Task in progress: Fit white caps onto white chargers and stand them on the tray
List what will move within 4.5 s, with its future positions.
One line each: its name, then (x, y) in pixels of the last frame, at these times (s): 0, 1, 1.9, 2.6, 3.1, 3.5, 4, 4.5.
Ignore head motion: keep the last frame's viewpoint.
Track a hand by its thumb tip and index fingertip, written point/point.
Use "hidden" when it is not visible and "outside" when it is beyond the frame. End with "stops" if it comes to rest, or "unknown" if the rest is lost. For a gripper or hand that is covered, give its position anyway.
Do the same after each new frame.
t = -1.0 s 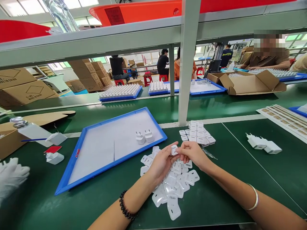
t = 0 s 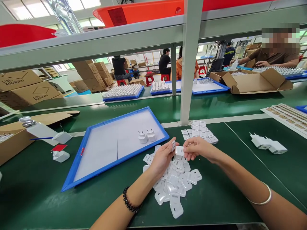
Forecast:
small stack of white caps: (173, 146) (175, 150) (176, 148) (177, 149) (167, 139) (169, 141) (179, 153) (179, 153)
left hand: (173, 142)/(177, 137) (174, 142)/(180, 146) (179, 150)/(178, 137) (180, 155)/(183, 150) (168, 140)/(169, 137) (171, 143)/(173, 139) (179, 153)/(184, 151) (180, 153)/(185, 151)
right hand: (181, 152)/(185, 152) (176, 156)/(173, 144) (179, 150)/(176, 147) (177, 153)/(177, 151) (182, 167)/(175, 162) (177, 161)/(181, 158) (180, 148)/(182, 151) (180, 150)/(179, 148)

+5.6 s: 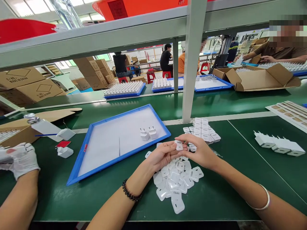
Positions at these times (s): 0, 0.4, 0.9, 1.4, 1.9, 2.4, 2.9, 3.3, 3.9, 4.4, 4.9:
small stack of white caps: (179, 146) (179, 149) (182, 138) stops
small stack of white caps: hidden hidden hidden hidden hidden (183, 166) (182, 161) (182, 150) (175, 140) stops
left hand: (178, 144)/(183, 144) (180, 150)/(184, 146) (171, 138)/(172, 135) (172, 142)/(172, 134) (172, 141)/(172, 135) (171, 142)/(172, 136) (175, 144)/(176, 139) (185, 157)/(189, 145) (178, 143)/(178, 134) (176, 142)/(176, 131) (177, 144)/(177, 135)
right hand: (179, 151)/(174, 141) (180, 151)/(174, 146) (183, 141)/(178, 135) (182, 143)/(178, 137) (181, 139)/(178, 133) (182, 174)/(180, 162) (181, 171)/(188, 161) (180, 155)/(180, 154) (179, 142)/(182, 152) (180, 178)/(178, 167) (181, 155)/(183, 151)

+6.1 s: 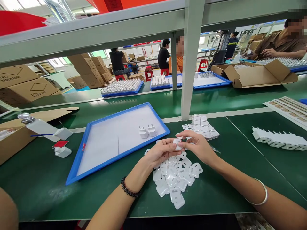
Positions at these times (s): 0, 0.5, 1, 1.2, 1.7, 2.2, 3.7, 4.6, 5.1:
small stack of white caps: (177, 144) (177, 147) (177, 145) (173, 138) (173, 138) (179, 150) (179, 137) (179, 129) (178, 130)
left hand: (179, 146)/(182, 141) (178, 148)/(180, 146) (162, 138)/(165, 129) (176, 140)/(177, 135) (175, 138)/(177, 135) (181, 150)/(185, 148) (176, 138)/(177, 136) (164, 139)/(171, 138) (155, 132)/(162, 131)
right hand: (178, 143)/(175, 139) (178, 152)/(171, 140) (176, 151)/(174, 138) (177, 144)/(180, 145) (183, 181)/(182, 175) (181, 143)/(180, 147) (181, 142)/(179, 136) (179, 132)/(179, 129) (176, 132)/(175, 128)

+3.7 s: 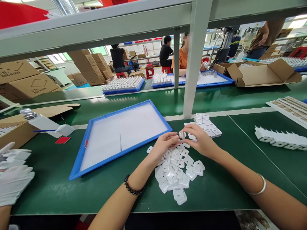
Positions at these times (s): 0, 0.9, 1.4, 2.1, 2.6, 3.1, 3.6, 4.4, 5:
small stack of white caps: (182, 135) (181, 128) stops
small stack of white caps: hidden hidden hidden (164, 145) (178, 137) (179, 136) (179, 140) (175, 137) (178, 137)
left hand: (178, 136)/(179, 134) (167, 137)/(173, 136) (157, 130)/(164, 129) (158, 131)/(164, 130) (176, 135)/(182, 137) (175, 136)/(180, 136) (177, 137)/(182, 140) (178, 137)/(176, 133) (180, 137)/(179, 136)
right hand: (183, 140)/(181, 134) (181, 130)/(181, 127) (178, 130)/(177, 127) (162, 148)/(168, 146) (177, 135)/(180, 137) (181, 133)/(179, 136) (179, 140)/(176, 136) (180, 137)/(182, 134) (182, 135)/(184, 134)

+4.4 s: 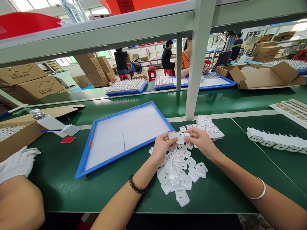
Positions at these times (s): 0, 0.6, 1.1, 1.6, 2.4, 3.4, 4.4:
small stack of white caps: (177, 137) (181, 138) (183, 137) (182, 137) (183, 136) (185, 135) (182, 138)
left hand: (180, 138)/(178, 134) (182, 138)/(181, 137) (179, 137)/(184, 134) (180, 138)/(179, 132) (185, 140)/(182, 131) (185, 142)/(183, 129) (181, 137)/(185, 134)
right hand: (183, 138)/(185, 135) (184, 136)/(187, 135) (186, 135)/(190, 134) (183, 135)/(188, 135) (184, 136)/(186, 136) (186, 134)/(189, 135) (182, 143)/(181, 144)

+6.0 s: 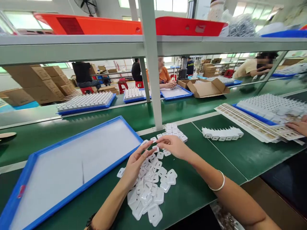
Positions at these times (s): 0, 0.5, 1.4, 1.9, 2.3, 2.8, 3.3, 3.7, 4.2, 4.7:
pair of white chargers: (235, 134) (232, 133) (161, 166) (147, 161) (152, 165) (151, 163) (152, 163) (152, 163) (149, 161) (150, 160)
left hand: (150, 149)/(153, 141) (157, 153)/(158, 145) (158, 168)/(160, 149) (158, 167)/(157, 155) (163, 176)/(161, 162) (161, 172)/(160, 160) (162, 172)/(160, 159) (161, 172)/(160, 159) (160, 171)/(158, 159) (159, 170)/(158, 156)
right hand: (159, 143)/(159, 143) (233, 130)/(228, 129) (169, 168)/(160, 141) (148, 152)/(147, 143) (151, 154)/(155, 154) (151, 151)/(156, 151) (153, 151)/(160, 151) (150, 152)/(157, 151) (151, 151)/(156, 150) (152, 150)/(159, 150)

